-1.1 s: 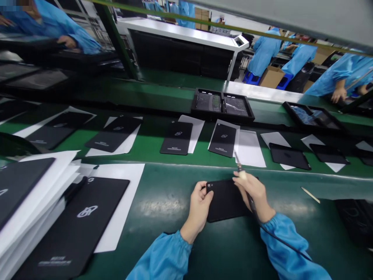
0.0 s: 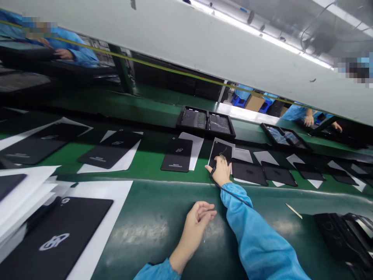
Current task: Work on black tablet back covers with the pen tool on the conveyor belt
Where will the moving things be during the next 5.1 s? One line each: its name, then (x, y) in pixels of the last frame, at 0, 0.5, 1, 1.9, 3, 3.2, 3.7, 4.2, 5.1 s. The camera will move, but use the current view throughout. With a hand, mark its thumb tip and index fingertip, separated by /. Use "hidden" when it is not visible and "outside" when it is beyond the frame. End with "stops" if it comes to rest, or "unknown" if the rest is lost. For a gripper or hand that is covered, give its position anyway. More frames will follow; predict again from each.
soldering iron pen tool: (222, 162) (259, 165) (261, 202) (240, 227) (240, 215) (241, 211) (240, 216) (245, 223) (239, 231)
black tablet back cover: (221, 155) (243, 156) (228, 217) (224, 216) (224, 217) (224, 217) (224, 218) (225, 216) (226, 215)
right hand: (208, 164)/(214, 160) (258, 159)/(255, 158) (251, 196)/(249, 192) (229, 226)/(226, 222) (229, 216)/(225, 213) (230, 213)/(225, 210) (230, 218)/(225, 214) (234, 218)/(231, 217) (230, 222)/(225, 222)

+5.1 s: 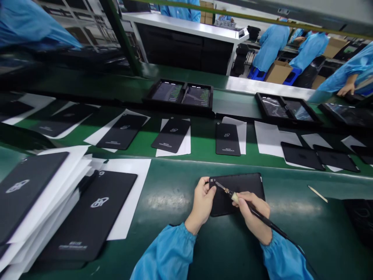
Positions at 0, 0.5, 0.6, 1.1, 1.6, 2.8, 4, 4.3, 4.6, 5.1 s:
soldering iron pen tool: (251, 208) (249, 182) (253, 180) (279, 142) (236, 148) (277, 192) (251, 199) (252, 195) (252, 191) (251, 195)
black tablet back cover: (236, 194) (240, 194) (247, 191) (272, 141) (283, 147) stops
black tablet back cover: (227, 139) (227, 139) (227, 139) (227, 139) (236, 136) (236, 200) (234, 195) stops
right hand: (241, 199)/(235, 199) (243, 177)/(238, 177) (249, 173)/(243, 174) (273, 136)/(268, 134) (228, 150)/(233, 146) (269, 187)/(268, 175) (240, 198)/(236, 195) (241, 193)/(236, 191) (239, 189)/(235, 188) (240, 194)/(235, 192)

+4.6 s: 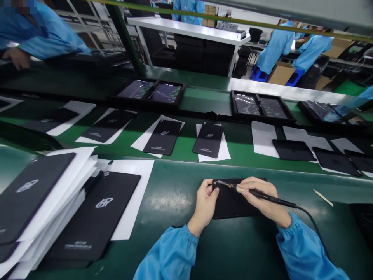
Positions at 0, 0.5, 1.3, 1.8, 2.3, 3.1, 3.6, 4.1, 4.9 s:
soldering iron pen tool: (255, 194) (254, 198) (258, 208) (252, 209) (278, 198) (284, 146) (233, 148) (261, 151) (285, 190)
black tablet back cover: (238, 198) (239, 198) (239, 198) (239, 197) (242, 196) (265, 153) (283, 152) stops
black tablet back cover: (208, 140) (208, 140) (208, 140) (208, 140) (208, 140) (208, 140) (232, 139) (247, 138) (236, 195)
right hand: (241, 191)/(237, 190) (242, 197)/(238, 194) (248, 199)/(243, 200) (244, 200)/(239, 202) (264, 192)/(259, 184) (281, 146)/(273, 143) (221, 151)/(227, 147) (254, 147)/(255, 146) (271, 183)/(269, 171)

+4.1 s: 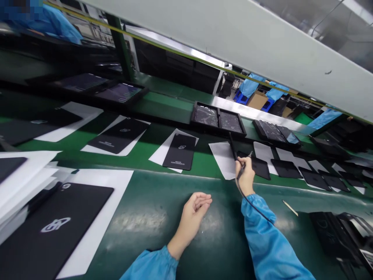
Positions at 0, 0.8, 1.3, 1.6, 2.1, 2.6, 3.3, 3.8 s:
soldering iron pen tool: (244, 166) (264, 202) (243, 217) (236, 218) (235, 215) (237, 208) stops
black tablet back cover: (234, 153) (227, 203) (223, 204) (222, 203) (223, 204) stops
left hand: (210, 203)/(207, 198) (205, 199)/(202, 192) (206, 200)/(202, 195) stops
right hand: (238, 162)/(239, 160) (252, 195)/(250, 184) (234, 215)/(228, 209) (226, 216)/(221, 212) (225, 213)/(220, 209) (228, 205)/(222, 203) (226, 202)/(221, 202) (223, 204)/(219, 204)

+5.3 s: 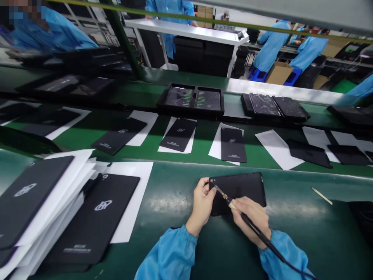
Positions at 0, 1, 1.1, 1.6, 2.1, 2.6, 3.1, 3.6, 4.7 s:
soldering iron pen tool: (245, 218) (269, 147) (251, 148) (256, 153) (286, 176) (276, 195) (255, 205) (255, 201) (256, 195)
black tablet back cover: (237, 194) (282, 153) (290, 155) stops
black tablet back cover: (233, 145) (233, 145) (233, 145) (251, 138) (246, 190) (239, 195) (236, 195) (238, 196) (238, 198)
left hand: (219, 187)/(215, 183) (224, 187)/(220, 183) (223, 187)/(219, 183) (221, 187)/(219, 184) (212, 181)/(210, 173) (222, 188)/(218, 182) (221, 188)/(217, 184) stops
right hand: (237, 208)/(233, 203) (262, 146)/(261, 143) (242, 153)/(245, 148) (249, 152)/(250, 147) (277, 166)/(273, 169) (265, 188)/(263, 173) (244, 202)/(240, 200) (243, 200)/(238, 197) (244, 193)/(238, 192)

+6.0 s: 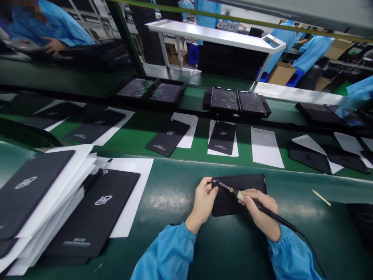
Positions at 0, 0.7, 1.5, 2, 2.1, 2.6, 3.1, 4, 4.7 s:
soldering iron pen tool: (256, 205) (272, 194) (271, 142) (234, 143) (236, 141) (295, 148) (284, 186) (253, 205) (257, 199)
black tablet back cover: (238, 195) (239, 194) (260, 147) (276, 148) stops
black tablet back cover: (222, 137) (222, 137) (222, 137) (234, 134) (235, 134) (262, 140) (240, 196) (233, 193) (235, 193)
right hand: (245, 196)/(241, 198) (260, 190)/(256, 180) (263, 141)/(260, 139) (222, 146)/(227, 143) (225, 146)/(230, 142) (289, 142)/(284, 141) (269, 178)/(266, 170) (241, 201)/(237, 199) (244, 196)/(239, 193)

